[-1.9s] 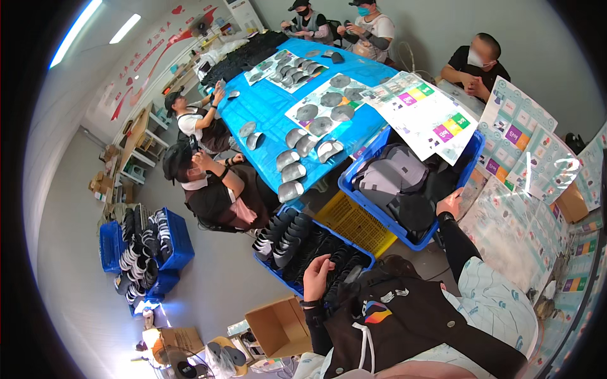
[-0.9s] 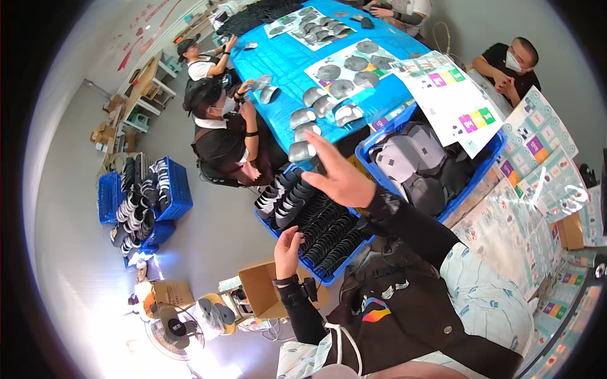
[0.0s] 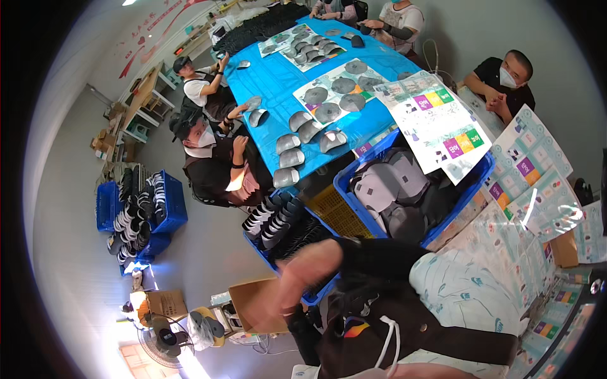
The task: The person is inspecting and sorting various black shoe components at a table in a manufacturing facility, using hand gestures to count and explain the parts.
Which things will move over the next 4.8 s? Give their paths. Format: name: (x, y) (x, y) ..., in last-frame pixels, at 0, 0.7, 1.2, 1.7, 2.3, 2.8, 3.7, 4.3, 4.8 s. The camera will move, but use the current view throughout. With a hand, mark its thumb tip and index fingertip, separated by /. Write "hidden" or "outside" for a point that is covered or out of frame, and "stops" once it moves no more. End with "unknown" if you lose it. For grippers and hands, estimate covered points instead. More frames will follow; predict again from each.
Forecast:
left hand: (306, 257)/(305, 249) (288, 264)/(289, 257) (283, 266)/(284, 261) (291, 249)/(292, 243) (296, 251)/(296, 246) stops
right hand: (287, 268)/(268, 266) (320, 175)/(320, 172) (344, 111)/(339, 147) (409, 61)/(392, 96) (363, 75)/(362, 70) (349, 87)/(352, 73) (332, 98)/(357, 110) (333, 111)/(359, 122) (320, 128)/(311, 105)

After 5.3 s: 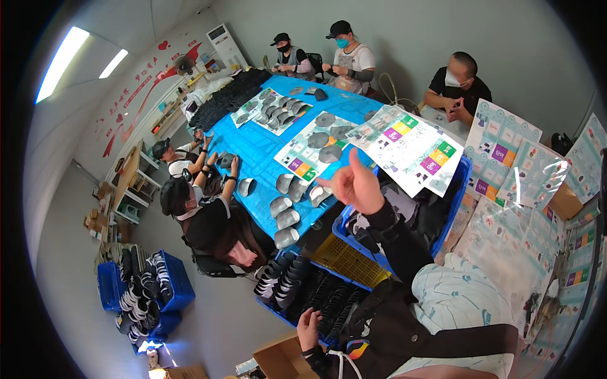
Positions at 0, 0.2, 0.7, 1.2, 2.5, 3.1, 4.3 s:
left hand: (313, 311)/(312, 306) (314, 310)/(313, 306) (315, 309)/(314, 304) (317, 307)/(316, 302) (315, 309)/(315, 305) (319, 306)/(320, 301) (325, 316)/(326, 314)
right hand: (358, 148)/(348, 193) (370, 143)/(338, 164) (380, 163)/(343, 166) (381, 181)/(338, 190) (428, 201)/(392, 153) (339, 247)/(338, 247) (329, 166)/(330, 168)

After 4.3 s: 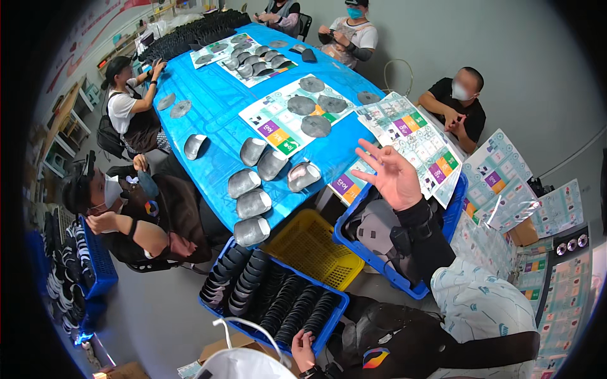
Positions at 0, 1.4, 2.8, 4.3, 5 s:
left hand: (305, 333)/(303, 329) (288, 338)/(285, 331) (295, 347)/(290, 339) (324, 341)/(322, 333) (365, 335)/(360, 326)
right hand: (387, 152)/(386, 156) (572, 207)/(566, 122) (369, 309)/(328, 297) (434, 318)/(430, 326) (491, 299)/(495, 292)

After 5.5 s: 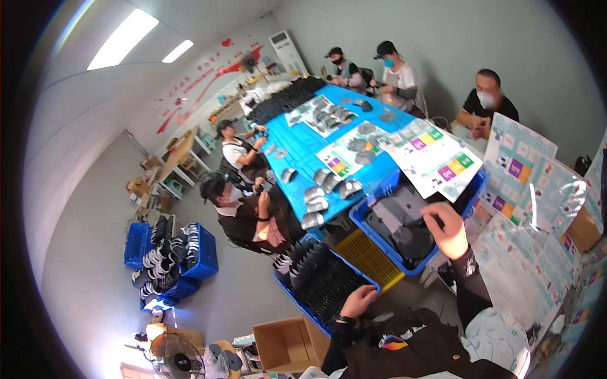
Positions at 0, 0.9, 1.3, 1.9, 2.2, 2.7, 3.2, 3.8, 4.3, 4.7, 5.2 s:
left hand: (374, 290)/(375, 286) (368, 286)/(369, 282) (371, 287)/(372, 282) (372, 290)/(372, 285) (375, 290)/(375, 285) (390, 277)/(391, 277) (380, 241)/(380, 239) (437, 200)/(428, 175) (495, 183)/(472, 166) (404, 240)/(395, 190) outside
right hand: (429, 216)/(428, 211) (409, 227)/(412, 207) (412, 231)/(416, 206) (419, 231)/(424, 203) (434, 227)/(454, 189) (468, 169)/(516, 126) (428, 269)/(439, 263) (433, 252)/(448, 251) (439, 236)/(456, 232) (438, 232)/(448, 234) (443, 233)/(450, 235)

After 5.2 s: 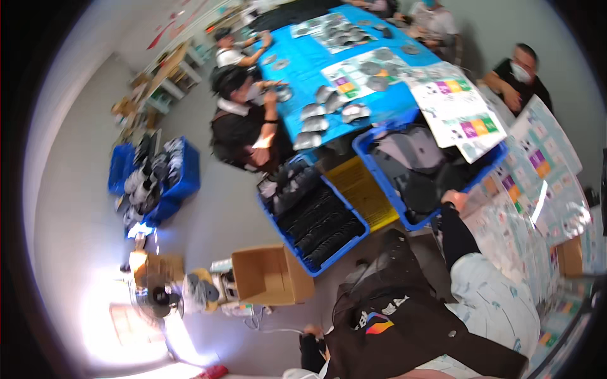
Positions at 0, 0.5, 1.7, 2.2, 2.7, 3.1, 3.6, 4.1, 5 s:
left hand: (321, 335)/(312, 335) (317, 315)/(311, 317) (276, 280)/(274, 260) (302, 332)/(291, 323) (335, 333)/(337, 274) (335, 277)/(319, 273) (345, 347)/(328, 324) (342, 341)/(328, 321) (293, 312)/(288, 303)

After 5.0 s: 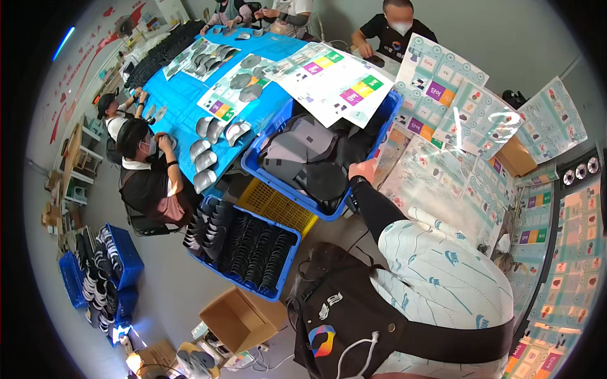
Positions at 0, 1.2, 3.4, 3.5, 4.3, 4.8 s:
left hand: (273, 331)/(264, 325) (242, 338)/(236, 331) (248, 350)/(236, 348) (260, 344)/(249, 344) (298, 324)/(301, 325) (274, 307)/(279, 309)
right hand: (358, 161)/(372, 159) (359, 162)/(370, 161) (370, 141)/(372, 142) (366, 142)/(368, 144) (356, 151)/(367, 150) (363, 154)/(361, 154)

